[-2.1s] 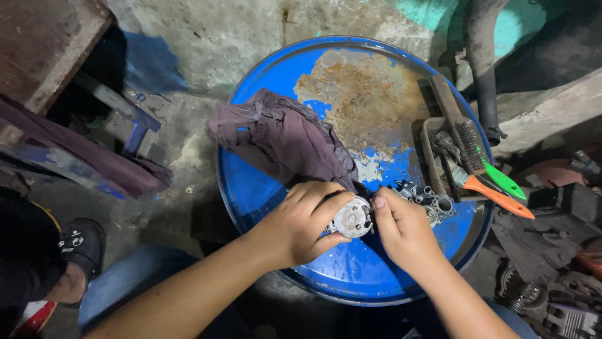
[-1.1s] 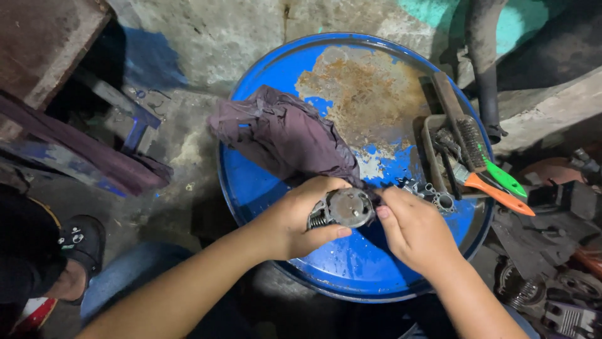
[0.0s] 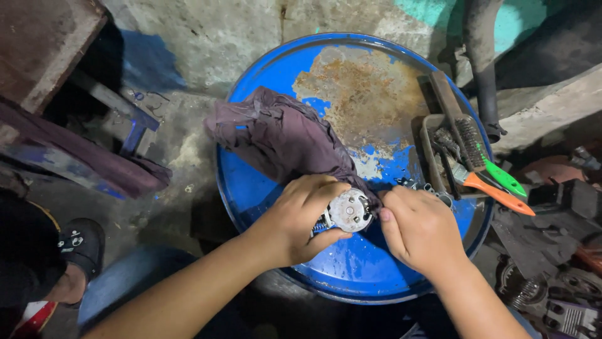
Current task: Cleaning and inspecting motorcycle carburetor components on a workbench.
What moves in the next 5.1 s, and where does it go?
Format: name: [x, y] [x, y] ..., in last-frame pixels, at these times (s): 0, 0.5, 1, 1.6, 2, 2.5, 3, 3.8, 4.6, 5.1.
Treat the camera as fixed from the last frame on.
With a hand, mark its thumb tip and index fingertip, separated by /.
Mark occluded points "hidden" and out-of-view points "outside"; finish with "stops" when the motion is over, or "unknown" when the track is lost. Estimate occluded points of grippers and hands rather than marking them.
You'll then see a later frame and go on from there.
silver carburetor body with spring: [346, 211] [353, 219] [343, 206] [344, 204] [341, 203] [336, 194] [332, 187] [335, 183] [341, 188] [339, 192]
black-handled scraper blade: hidden hidden hidden hidden hidden [458, 167] [463, 154] [381, 191] [388, 193] [386, 196]
left hand: [347, 230]/[348, 184] [354, 236]/[355, 195] [343, 223]/[345, 182] [342, 222]/[343, 183] [339, 227]/[341, 184] [344, 215]/[337, 170] [337, 210]/[330, 165] [329, 204]/[334, 166] [338, 209]/[342, 170] [335, 213]/[339, 174]
right hand: [385, 210]/[389, 219] [398, 204]/[384, 219] [378, 209]/[378, 205] [378, 200]/[379, 195] [444, 176]/[451, 172] [458, 182]/[476, 178] [479, 171]/[482, 166] [398, 206]/[395, 197] [405, 204]/[400, 199] [400, 207]/[396, 201]

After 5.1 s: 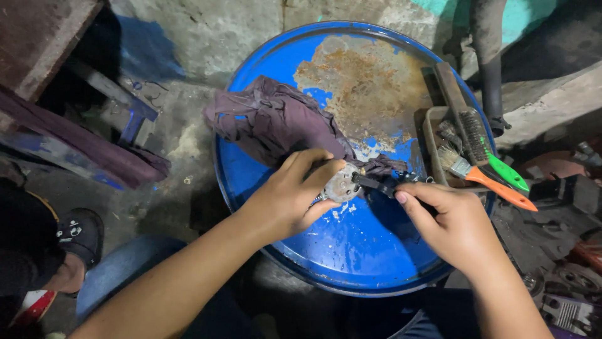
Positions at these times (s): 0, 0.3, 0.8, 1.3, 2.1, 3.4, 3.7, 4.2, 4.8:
silver carburetor body with spring: [340, 184] [339, 183] [336, 181] [335, 184] [331, 183] [334, 189] [331, 190] [333, 195] [335, 196]
black-handled scraper blade: [388, 188] [388, 188] [383, 188] [385, 194] [390, 192] [385, 192] [384, 192] [385, 200] [391, 199]
left hand: [336, 205]/[341, 165] [334, 204]/[342, 162] [333, 205]/[338, 160] [327, 206]/[339, 165] [322, 205]/[334, 163] [326, 210]/[340, 173] [323, 210]/[337, 168] [324, 213]/[338, 172] [325, 215]/[341, 174]
right hand: [401, 200]/[397, 194] [402, 200]/[397, 193] [396, 200]/[393, 194] [398, 208]/[392, 202] [403, 204]/[397, 199] [398, 205]/[394, 198] [398, 204]/[395, 198] [396, 212]/[391, 207] [404, 212]/[400, 203]

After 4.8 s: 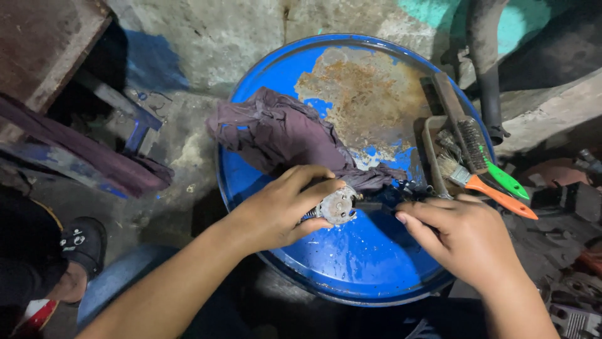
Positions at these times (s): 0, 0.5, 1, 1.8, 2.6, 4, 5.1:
silver carburetor body with spring: [335, 205] [335, 202] [331, 192] [338, 196] [339, 198] [342, 204] [343, 202]
black-handled scraper blade: [390, 208] [388, 204] [378, 200] [382, 210] [383, 206] [366, 207] [368, 201]
left hand: [325, 225]/[341, 184] [330, 221]/[342, 178] [328, 213]/[332, 169] [331, 216]/[340, 179] [332, 218]/[340, 176] [341, 225]/[341, 181] [342, 224]/[339, 179]
right hand: [404, 221]/[400, 212] [404, 216]/[399, 209] [390, 214]/[386, 204] [386, 219]/[382, 210] [389, 215]/[386, 209] [367, 220]/[369, 214] [369, 215]/[373, 208]

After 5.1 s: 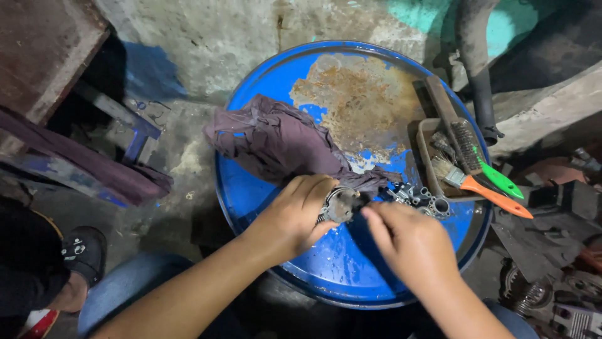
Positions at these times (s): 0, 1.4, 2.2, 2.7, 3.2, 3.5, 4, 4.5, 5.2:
black-handled scraper blade: [363, 204] [376, 220] [372, 218] [379, 218] [380, 219] [384, 226] [402, 209] [392, 211] [385, 215]
left hand: [338, 227]/[334, 183] [326, 234]/[335, 190] [323, 231]/[332, 183] [329, 236]/[337, 188] [334, 239]/[338, 189] [329, 237]/[335, 185] [332, 232]/[334, 176] stops
right hand: [365, 217]/[368, 211] [375, 227]/[378, 222] [371, 227]/[373, 221] [379, 224]/[380, 221] [380, 225]/[388, 222] [382, 231]/[378, 227] [410, 216]/[407, 215] [392, 220]/[397, 215] [384, 227]/[392, 221]

